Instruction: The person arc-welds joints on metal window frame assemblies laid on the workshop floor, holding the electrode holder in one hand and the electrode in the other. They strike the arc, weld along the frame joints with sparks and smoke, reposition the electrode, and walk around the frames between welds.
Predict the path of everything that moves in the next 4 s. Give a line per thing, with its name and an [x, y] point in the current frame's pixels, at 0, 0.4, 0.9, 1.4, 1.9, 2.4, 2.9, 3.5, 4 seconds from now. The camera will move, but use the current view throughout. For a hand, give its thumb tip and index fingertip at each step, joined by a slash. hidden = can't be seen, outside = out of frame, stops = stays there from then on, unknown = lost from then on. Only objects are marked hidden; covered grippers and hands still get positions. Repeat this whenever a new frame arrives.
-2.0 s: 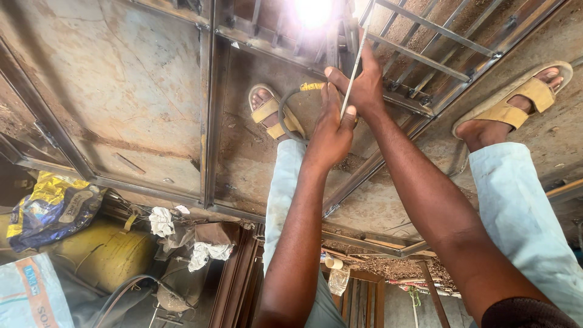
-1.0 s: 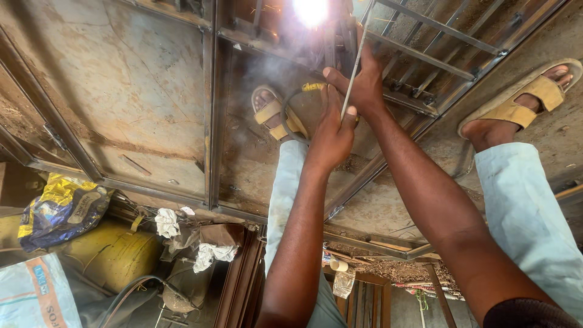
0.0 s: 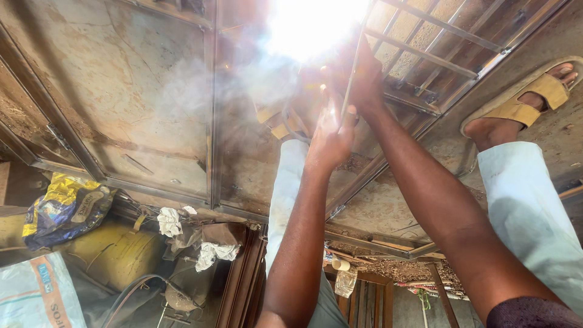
black electrode holder with cable: [343, 47] [339, 38] [339, 41] [346, 20] [343, 22] [344, 31] [346, 25] [343, 35] [343, 38]
left hand: [350, 109]/[327, 87] [351, 106]/[324, 87] [351, 107]/[324, 88] [357, 102]/[335, 73] [353, 100]/[330, 73] [352, 106]/[333, 80] [356, 103]/[334, 77] [352, 104]/[332, 75] [350, 107]/[330, 80]
right hand: [326, 67]/[348, 31] [319, 71]/[354, 21] [321, 73]/[353, 24] [323, 48]/outside [322, 49]/[360, 0] [324, 56]/[358, 12] [327, 55]/[365, 5] [324, 52]/[352, 19] [322, 61]/[357, 18]

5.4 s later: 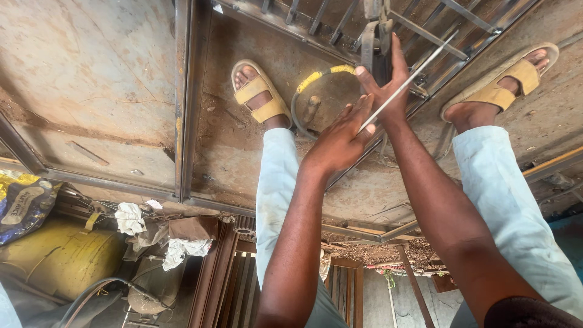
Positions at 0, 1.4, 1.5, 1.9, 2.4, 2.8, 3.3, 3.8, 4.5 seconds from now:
black electrode holder with cable: [377, 36] outside outside [460, 28] [458, 51] [502, 64] [541, 81] outside [575, 85]
long gray welding electrode: [408, 81] [385, 26] [386, 29] [389, 22] [327, 76] outside outside outside [430, 71]
left hand: [375, 127]/[369, 94] [355, 87]/[356, 90] [351, 85]/[354, 84] [342, 71]/[337, 76] [342, 70]/[334, 67] [423, 100]/[427, 70] [492, 145]/[496, 112] [537, 146]/[541, 96] [485, 57]/[481, 40]
right hand: [355, 71]/[390, 30] outside unknown

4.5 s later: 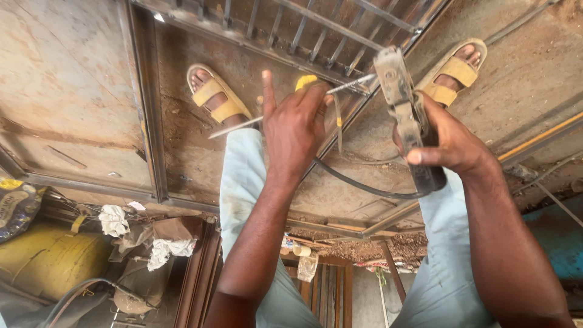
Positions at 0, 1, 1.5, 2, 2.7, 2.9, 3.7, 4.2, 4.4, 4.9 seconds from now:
black electrode holder with cable: [407, 114] [362, 99] [426, 88] [437, 89] [411, 93] [407, 95] [367, 132] [355, 130] [361, 123] [377, 102]
long gray welding electrode: [291, 106] [252, 79] [329, 30] hidden hidden hidden [325, 76] [287, 80] [314, 74] [316, 58]
left hand: [326, 96]/[323, 82] [293, 104]/[287, 83] [317, 117]/[316, 101] [332, 122]/[334, 98] [359, 174]/[366, 134] [364, 180]/[365, 134] [343, 186]/[334, 161] [343, 175]/[332, 149] [349, 171]/[337, 144] [363, 158]/[349, 131]
right hand: [412, 156]/[394, 102] [355, 126]/[360, 95] [399, 129]/[438, 72] [405, 124]/[443, 72] [384, 120]/[415, 80] [392, 113]/[406, 88] [341, 163]/[376, 120] [334, 153]/[359, 120] [341, 152]/[366, 117] [357, 133]/[376, 104]

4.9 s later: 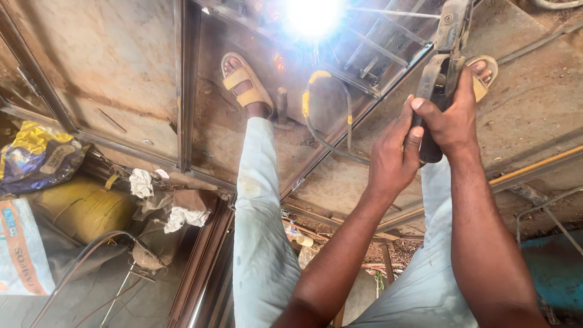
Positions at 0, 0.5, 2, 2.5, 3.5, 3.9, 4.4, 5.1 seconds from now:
black electrode holder with cable: [446, 66] [482, 42] outside outside outside outside outside outside
long gray welding electrode: [383, 12] outside outside hidden hidden hidden hidden hidden
left hand: [420, 127]/[408, 96] [452, 112]/[435, 76] [566, 60]/[532, 17] outside outside outside outside outside
right hand: [415, 102]/[441, 74] [443, 85]/[471, 56] [542, 26]/outside outside outside outside outside outside

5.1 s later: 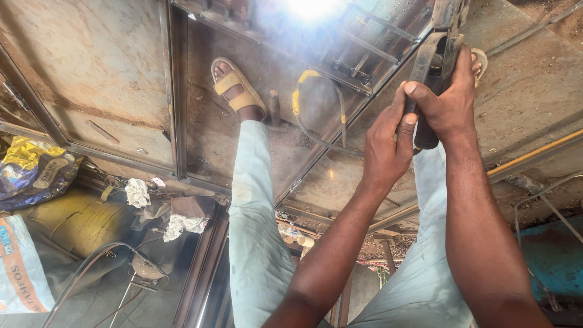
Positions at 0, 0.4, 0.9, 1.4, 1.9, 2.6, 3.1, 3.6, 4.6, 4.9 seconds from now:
black electrode holder with cable: [442, 47] [458, 78] [456, 99] [443, 99] [438, 97] [433, 99] [432, 99] [431, 100] [425, 96] [438, 96]
long gray welding electrode: hidden [450, 19] [420, 37] [396, 51] [386, 50] [387, 54] [383, 55] [380, 55] [380, 53] hidden
left hand: [412, 114]/[400, 84] [430, 142]/[418, 109] [434, 157]/[422, 127] [425, 154]/[413, 125] [420, 152]/[408, 125] [416, 153]/[405, 125] [415, 152]/[404, 125] [414, 152]/[403, 124] [410, 149]/[398, 121] [416, 147]/[406, 121]
right hand: [407, 88]/[438, 55] [425, 111]/[457, 76] [428, 131]/[454, 95] [417, 127]/[442, 91] [412, 125]/[442, 87] [409, 128]/[431, 95] [408, 127]/[427, 97] [407, 127]/[428, 98] [400, 123]/[425, 95] [413, 124]/[441, 90]

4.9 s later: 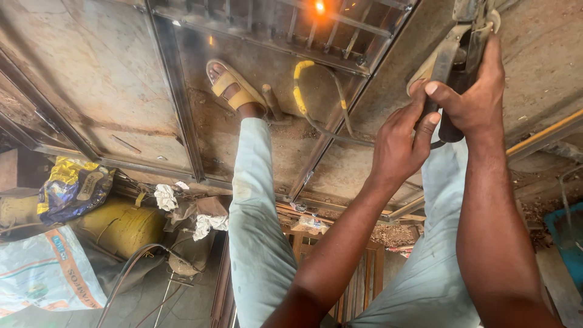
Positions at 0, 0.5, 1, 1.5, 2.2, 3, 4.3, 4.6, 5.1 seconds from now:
black electrode holder with cable: [463, 44] [470, 32] [471, 29] [473, 26] [472, 28] [467, 30] [451, 40] [447, 42] [465, 54]
left hand: [437, 115]/[422, 84] [445, 107]/[429, 76] [445, 103]/[430, 73] [447, 102]/[431, 71] [447, 101]/[431, 69] [443, 103]/[427, 72] [431, 105]/[415, 74] [427, 105]/[413, 77] [444, 122]/[429, 90]
right hand: [429, 84]/[466, 36] [437, 77]/[483, 18] [437, 75]/[487, 17] [437, 71]/[490, 14] [437, 69]/[495, 11] [433, 72]/[470, 24] [421, 75]/[457, 30] [419, 78]/[455, 32] [433, 94]/[464, 54]

